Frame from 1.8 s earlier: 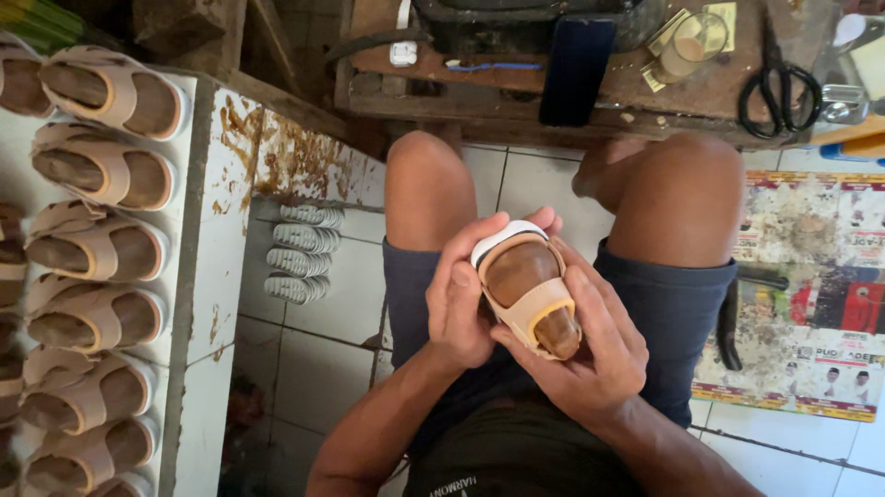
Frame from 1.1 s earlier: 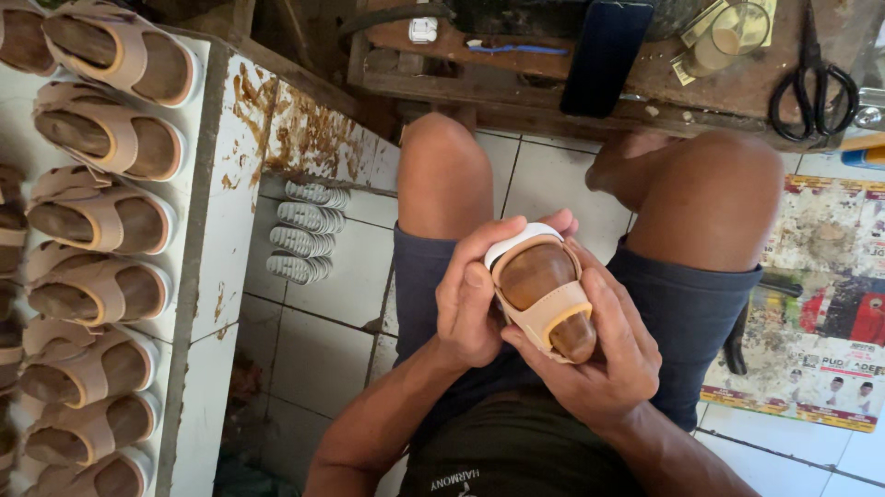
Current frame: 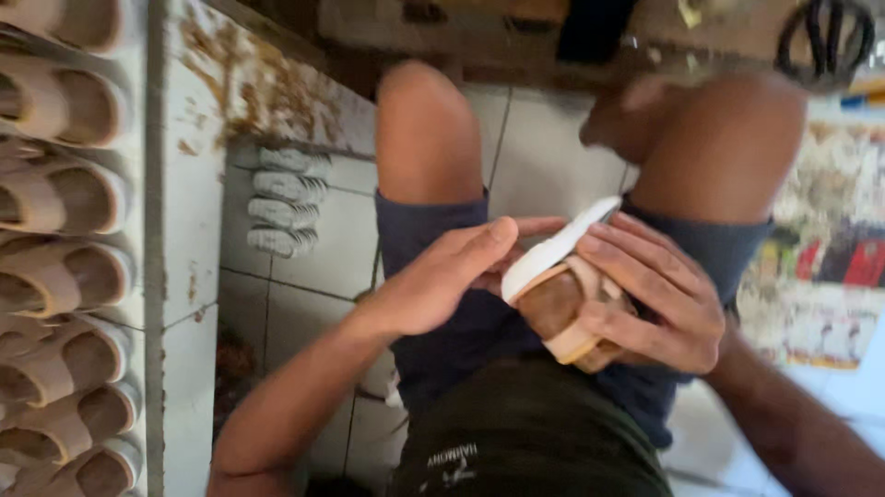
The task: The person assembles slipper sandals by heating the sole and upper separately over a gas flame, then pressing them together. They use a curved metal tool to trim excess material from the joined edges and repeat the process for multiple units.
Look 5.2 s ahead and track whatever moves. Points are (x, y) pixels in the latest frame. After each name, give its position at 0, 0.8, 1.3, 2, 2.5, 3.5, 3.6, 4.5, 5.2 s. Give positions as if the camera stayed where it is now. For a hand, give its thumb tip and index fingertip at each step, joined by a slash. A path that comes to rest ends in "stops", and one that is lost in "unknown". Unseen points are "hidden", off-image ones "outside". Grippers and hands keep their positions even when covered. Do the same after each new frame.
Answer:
beige sandal with white sole on a wooden last: (567, 293) (562, 377) (543, 367) (544, 368) (526, 269) (634, 89) (630, 88) (580, 250) (589, 266)
left hand: (511, 229)/(557, 211) (523, 327)/(569, 313) (506, 322)/(535, 315) (531, 369)/(538, 324) (521, 255)/(528, 177) (646, 115)/(648, 27) (648, 110)/(650, 28) (555, 241)/(585, 151) (590, 293)/(597, 194)
right hand: (569, 314)/(588, 289) (587, 397)/(599, 346) (552, 370)/(572, 321) (547, 368)/(587, 293) (541, 356)/(534, 274) (663, 123)/(697, 68) (664, 123)/(702, 72) (635, 271)/(664, 189) (663, 255)/(660, 209)

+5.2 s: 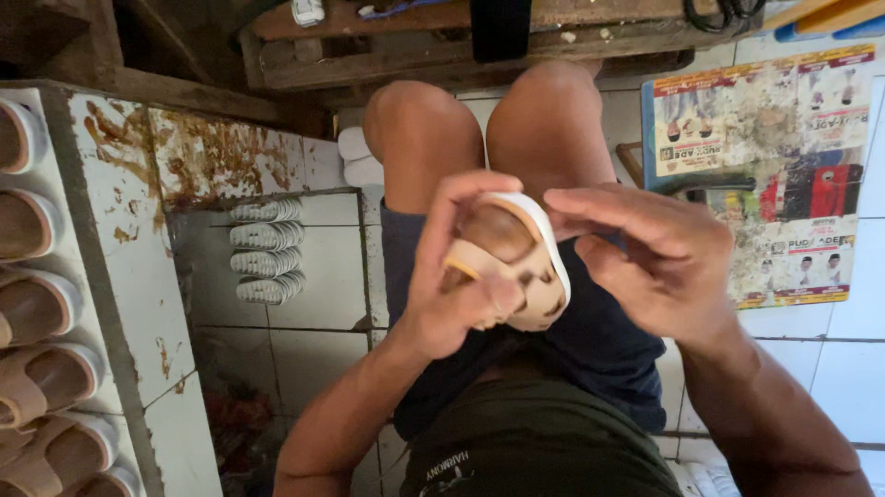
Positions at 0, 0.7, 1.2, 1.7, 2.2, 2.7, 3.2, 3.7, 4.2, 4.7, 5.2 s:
beige sandal with white sole on a wooden last: (509, 262) (550, 243) (502, 228) (496, 226) (499, 224) (496, 219) (543, 261) (518, 269) (540, 280) (516, 263) (508, 259)
dark curved metal hammer-like tool: (696, 185) (695, 209) (649, 155) (658, 215) (667, 242) (669, 285) (739, 257) (685, 200) (672, 176) (664, 160) (675, 234)
left hand: (513, 289)/(503, 193) (575, 303)/(552, 175) (483, 222)/(509, 159) (479, 220)/(508, 165) (466, 203)/(496, 158) (447, 185)/(476, 151) (431, 196)/(500, 203) (530, 316)/(521, 252) (564, 312)/(538, 249) (531, 261)/(528, 229) (496, 218)/(524, 219)
right hand: (579, 236)/(561, 195) (682, 219)/(699, 181) (596, 178)/(568, 166) (585, 243)/(569, 220) (596, 267)/(573, 239) (609, 289)/(590, 258) (684, 263)/(634, 240) (651, 226)/(602, 221) (606, 254)/(568, 245) (599, 226)/(566, 207) (603, 276)/(578, 243)

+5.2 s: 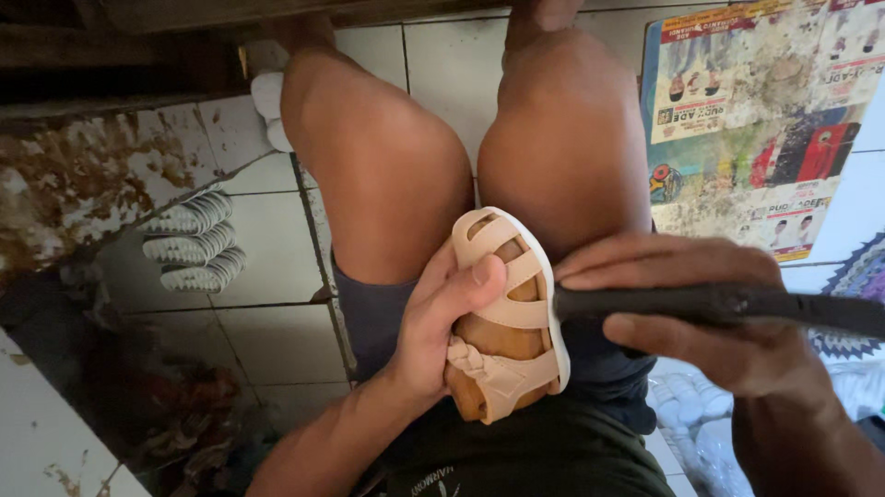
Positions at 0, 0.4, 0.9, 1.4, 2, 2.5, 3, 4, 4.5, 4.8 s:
beige sandal with white sole on a wooden last: (505, 312) (508, 297) (507, 291) (498, 285) (498, 285) (501, 292) (504, 293) (536, 290) (549, 302) (556, 305)
dark curved metal hammer-like tool: (726, 304) (714, 360) (699, 376) (697, 363) (704, 305) (721, 286) (741, 258) (778, 248) (775, 191) (787, 274)
left hand: (489, 267)/(518, 246) (500, 257)/(515, 222) (491, 246)/(512, 224) (508, 278)/(496, 228) (494, 257)/(500, 218) (507, 269)/(508, 229) (536, 293)/(518, 236) (579, 330)/(534, 264) (585, 336)/(545, 272) (585, 333)/(550, 271)
right hand: (621, 330)/(589, 284) (613, 348)/(590, 300) (613, 354)/(594, 310) (590, 347)/(574, 306) (603, 303)/(583, 259) (627, 291)/(597, 245) (630, 284)/(603, 241) (660, 293)/(614, 260) (653, 288)/(604, 266) (635, 307)/(634, 294)

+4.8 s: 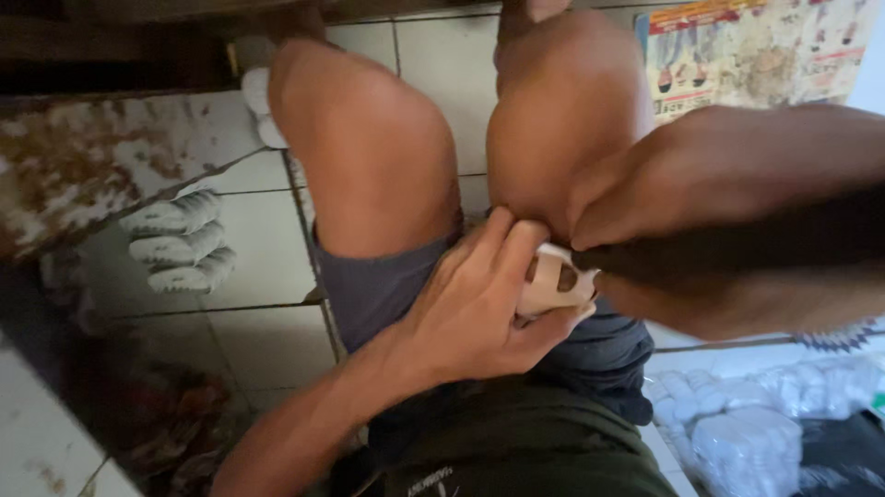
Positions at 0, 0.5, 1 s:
beige sandal with white sole on a wooden last: (553, 283) (346, 220) (449, 302)
dark curved metal hammer-like tool: (781, 242) (812, 200) (830, 452)
left hand: (582, 310)/(547, 248) (391, 328)/(201, 78) (539, 310)/(243, 200)
right hand: (632, 282)/(631, 271) (799, 224)/(697, 183) (763, 433)/(712, 311)

